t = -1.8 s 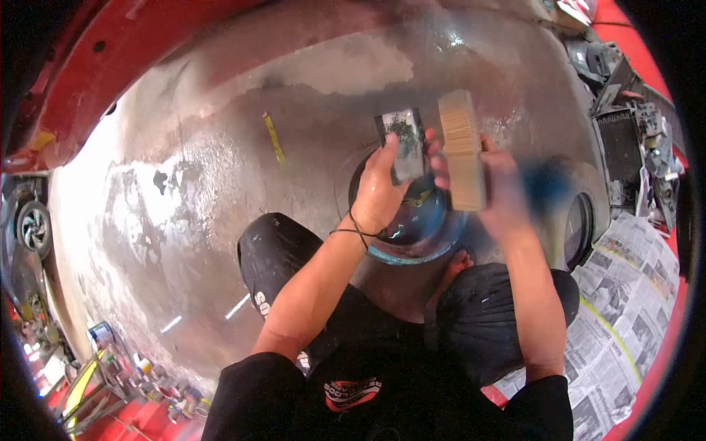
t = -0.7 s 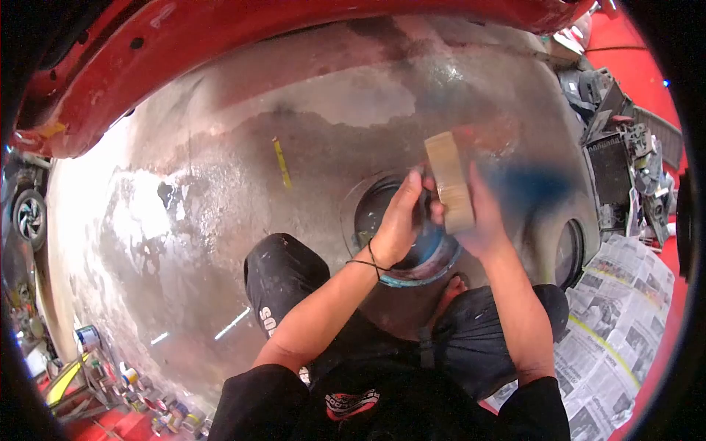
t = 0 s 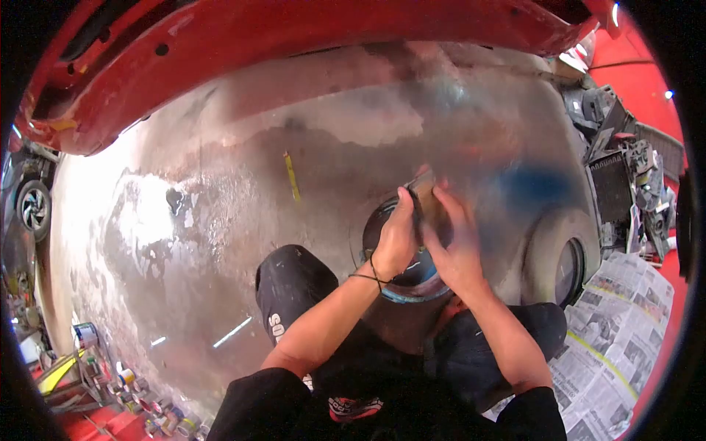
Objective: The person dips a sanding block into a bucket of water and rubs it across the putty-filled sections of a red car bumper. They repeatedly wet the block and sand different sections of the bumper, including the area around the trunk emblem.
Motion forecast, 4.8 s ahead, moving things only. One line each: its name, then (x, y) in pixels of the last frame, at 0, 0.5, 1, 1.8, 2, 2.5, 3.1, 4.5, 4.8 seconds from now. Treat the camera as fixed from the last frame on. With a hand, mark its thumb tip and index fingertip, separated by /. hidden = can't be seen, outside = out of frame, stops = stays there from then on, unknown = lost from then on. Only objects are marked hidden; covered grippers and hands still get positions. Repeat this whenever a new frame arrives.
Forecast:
tan sanding block: (431, 207) (436, 213) (419, 223) (439, 217) (439, 216) (441, 211) (454, 216) outside hidden
dark sandpaper sheet: (417, 207) (422, 213) (403, 221) (421, 214) (422, 213) (426, 206) (436, 201) hidden hidden
left hand: (399, 186)/(428, 168) (407, 203)/(434, 185) (385, 209)/(414, 187) (402, 200)/(435, 177) (404, 199)/(435, 175) (414, 193)/(437, 173) (441, 206)/(446, 185) (398, 197)/(386, 194) (397, 196)/(383, 189)
right hand: (427, 228)/(438, 190) (434, 236)/(445, 199) (415, 246)/(426, 205) (430, 245)/(447, 205) (430, 244)/(447, 202) (433, 234)/(449, 188) (438, 236)/(450, 198) unknown

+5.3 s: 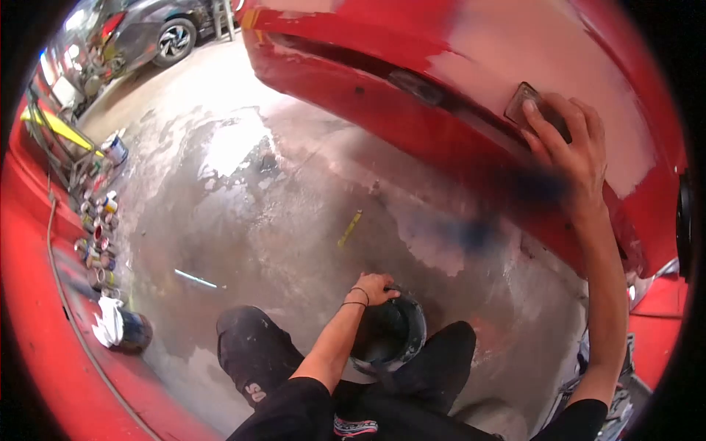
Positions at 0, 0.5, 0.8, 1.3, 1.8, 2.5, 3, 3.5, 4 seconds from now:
tan sanding block: (541, 115) (541, 121) (407, 73) (462, 82) (515, 97) (427, 64) (479, 81) (463, 72) (451, 69)
left hand: (397, 294)/(391, 282) (380, 293)/(376, 290) (378, 293)/(377, 286) (383, 294)/(378, 278) (385, 293)/(375, 279) (390, 294)/(377, 282) (397, 296)/(382, 283) stops
right hand: (532, 124)/(523, 92) (542, 135)/(529, 110) (441, 93)/(426, 66) (430, 93)/(402, 67) (506, 112)/(493, 84) (454, 82)/(441, 54) (484, 106)/(453, 78) (472, 90)/(442, 65) (455, 83)/(434, 58)

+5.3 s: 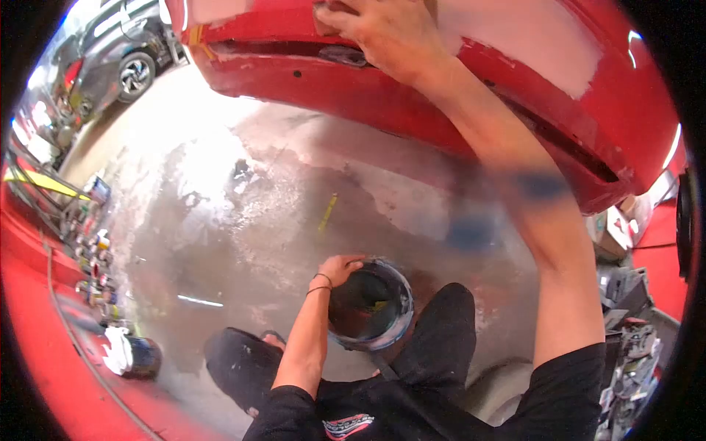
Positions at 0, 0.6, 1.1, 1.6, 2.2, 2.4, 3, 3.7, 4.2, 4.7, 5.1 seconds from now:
tan sanding block: (342, 17) (330, 20) (322, 23) (313, 33) (356, 10) (307, 38) (402, 2) (426, 45) (509, 66) (514, 70) (428, 37)
left hand: (361, 263)/(362, 256) (341, 271)/(347, 257) (329, 274)/(337, 257) (331, 269)/(337, 262) (331, 270)/(346, 257) (329, 265)/(340, 258) (350, 262)/(354, 243) stops
right hand: (369, 27)/(347, 9) (397, 42)/(372, 22) (334, 29)/(318, 15) (311, 40)/(321, 22) (339, 14)/outside (306, 38)/(314, 18) (387, 4)/outside (414, 43)/(434, 34) (496, 55)/(520, 57) (489, 55)/(513, 57) (411, 38)/(429, 24)

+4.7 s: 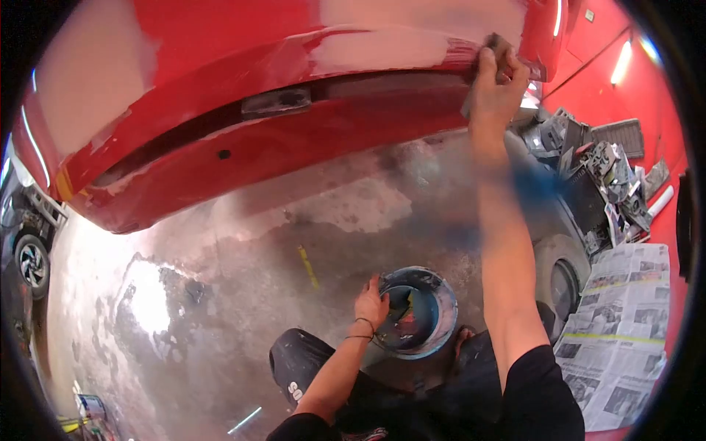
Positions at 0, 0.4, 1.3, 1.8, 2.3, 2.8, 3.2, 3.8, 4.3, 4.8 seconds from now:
tan sanding block: (499, 60) (443, 53) (386, 20) (423, 37) (395, 60) (438, 61) (339, 64) (447, 56) (472, 74) (455, 278)
dark sandpaper sheet: hidden hidden hidden hidden (386, 31) (431, 36) (327, 39) hidden hidden (455, 254)
left hand: (385, 295)/(374, 274) (388, 295)/(375, 273) (385, 295)/(374, 273) (384, 295)/(373, 271) (385, 298)/(375, 275) (383, 296)/(374, 274) (383, 298)/(374, 276) (379, 295)/(377, 273) (384, 295)/(391, 274) (409, 266)/(404, 246)
right hand: (471, 50)/(489, 45) (415, 56)/(438, 38) (341, 31)/(362, 1) (399, 40)/(433, 30) (390, 67)/(419, 50) (425, 69)/(445, 51) (326, 83)/(343, 49) (401, 56)/(420, 39) (457, 71)/(477, 60) (476, 245)/(448, 244)

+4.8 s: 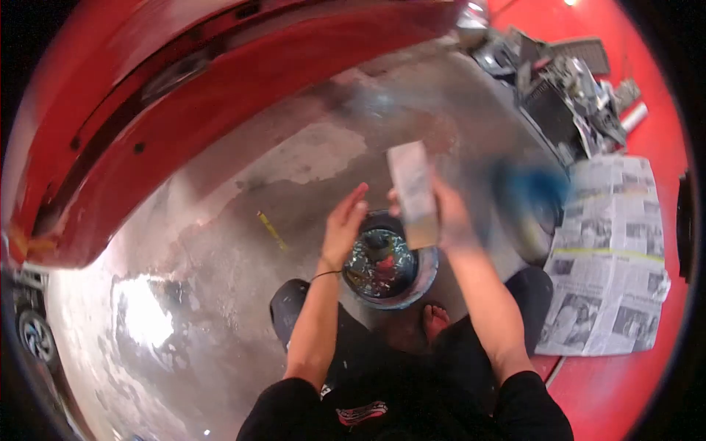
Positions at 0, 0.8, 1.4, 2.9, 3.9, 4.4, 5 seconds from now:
tan sanding block: (417, 209) (344, 252) (324, 206) outside outside outside outside
dark sandpaper sheet: (410, 182) (333, 238) hidden hidden hidden hidden hidden
left hand: (365, 205)/(356, 185) (323, 237)/(322, 227) (338, 211)/(323, 185) (205, 18)/outside outside outside outside
right hand: (433, 167)/(400, 172) (364, 265)/(362, 259) (341, 150)/(365, 162) (406, 221)/(400, 210) (408, 214)/(401, 208) stops

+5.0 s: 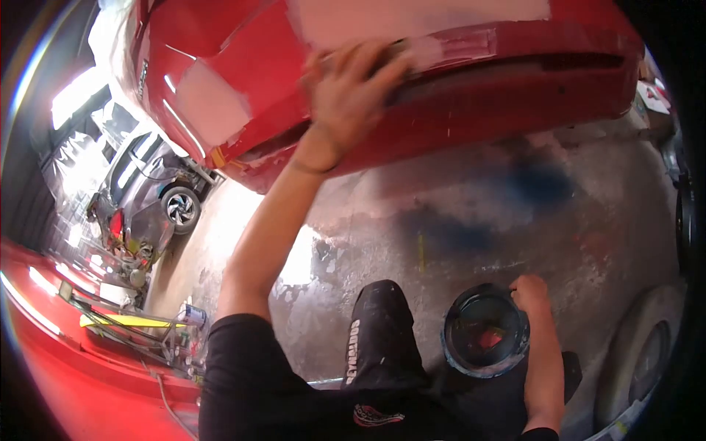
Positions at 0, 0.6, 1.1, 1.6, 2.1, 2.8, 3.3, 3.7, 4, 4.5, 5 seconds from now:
tan sanding block: (375, 62) (353, 82) (367, 62) (379, 57) (354, 63) (349, 86) (412, 50) (473, 29) (398, 66) (436, 44) (400, 68)
left hand: (382, 81)/(406, 63) (361, 104)/(383, 80) (381, 83)/(405, 61) (392, 77)/(420, 57) (359, 81)/(384, 64) (357, 100)/(382, 81) (425, 71)/(448, 52) (529, 57)/(552, 41) (413, 77)/(433, 59) (458, 64)/(484, 46) (413, 79)/(439, 62)

